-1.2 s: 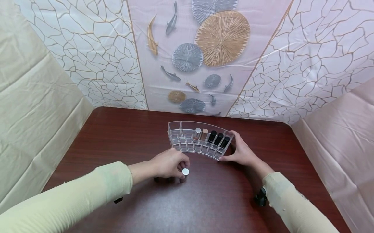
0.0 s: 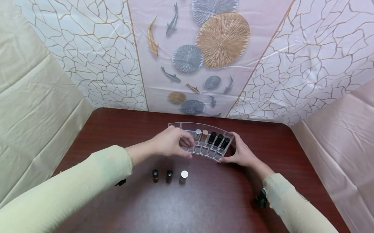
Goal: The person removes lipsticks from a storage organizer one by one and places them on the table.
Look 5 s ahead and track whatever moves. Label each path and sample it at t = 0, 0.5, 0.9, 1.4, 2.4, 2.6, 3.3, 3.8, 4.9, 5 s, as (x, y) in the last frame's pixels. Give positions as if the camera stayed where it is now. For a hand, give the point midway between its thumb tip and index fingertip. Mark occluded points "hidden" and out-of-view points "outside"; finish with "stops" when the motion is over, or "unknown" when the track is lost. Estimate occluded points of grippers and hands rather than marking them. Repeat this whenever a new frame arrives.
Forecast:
pink lipstick with round silver top: (198, 135) (198, 135) (198, 135) (198, 135) (198, 135) (198, 135) (199, 135) (199, 133) (199, 142) (199, 144)
left hand: (196, 152) (198, 137) (200, 130) (202, 128) (202, 132) (202, 133) (203, 134) (203, 131) (204, 140) (204, 142)

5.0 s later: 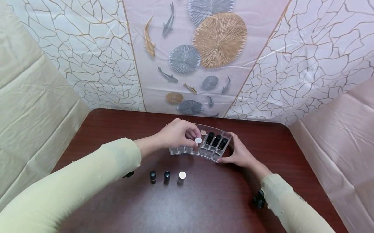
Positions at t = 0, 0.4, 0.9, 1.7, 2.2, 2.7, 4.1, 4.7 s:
pink lipstick with round silver top: (197, 144) (197, 155) (196, 169) (197, 179) stops
left hand: (202, 142) (202, 154) (201, 168) (202, 177) (202, 179) (201, 180) (191, 136) (179, 130)

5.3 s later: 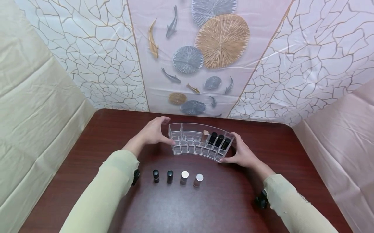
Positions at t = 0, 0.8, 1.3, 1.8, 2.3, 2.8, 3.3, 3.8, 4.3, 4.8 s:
right hand: (227, 146) (226, 146) (227, 146) (227, 146) (227, 146) (227, 146) (230, 143) (233, 134) (215, 126) (209, 130)

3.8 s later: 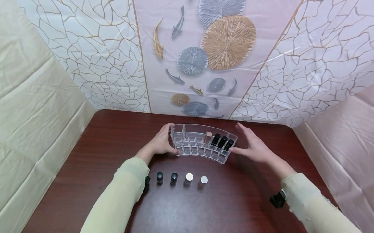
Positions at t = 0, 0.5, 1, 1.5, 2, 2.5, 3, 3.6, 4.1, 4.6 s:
square rose-gold lipstick: (208, 138) (208, 138) (208, 138) (208, 138) (208, 137) (208, 136) (210, 140) (219, 159) (218, 174) (216, 181)
right hand: (236, 135) (219, 128) (213, 131) (211, 134) (210, 134) (212, 130) (214, 135) (224, 155) (224, 168) (220, 177)

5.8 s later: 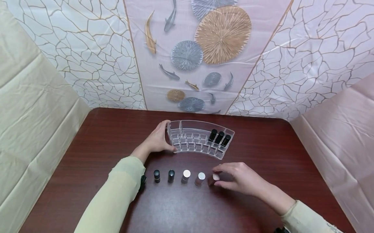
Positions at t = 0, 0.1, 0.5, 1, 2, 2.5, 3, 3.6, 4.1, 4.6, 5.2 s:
black lipstick: (213, 135) (213, 135) (213, 135) (213, 135) (213, 135) (213, 135) (213, 134) (217, 136) (225, 145) (231, 154) (232, 166)
right hand: (217, 175) (218, 172) (223, 151) (219, 133) (215, 131) (215, 132) (216, 129) (221, 131) (230, 139) (236, 149) (236, 161)

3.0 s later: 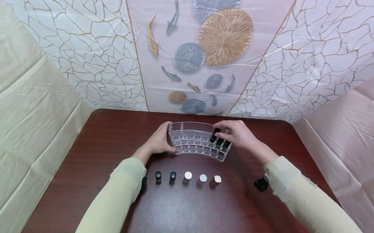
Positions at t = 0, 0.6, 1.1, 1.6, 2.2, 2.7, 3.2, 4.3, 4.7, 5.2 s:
black lipstick: (215, 135) (219, 137) (227, 146) (232, 156) (234, 168) (233, 175) (231, 181) stops
right hand: (218, 130) (222, 133) (231, 141) (238, 151) (238, 163) (235, 170) (234, 176) (233, 177) (234, 169) (236, 146)

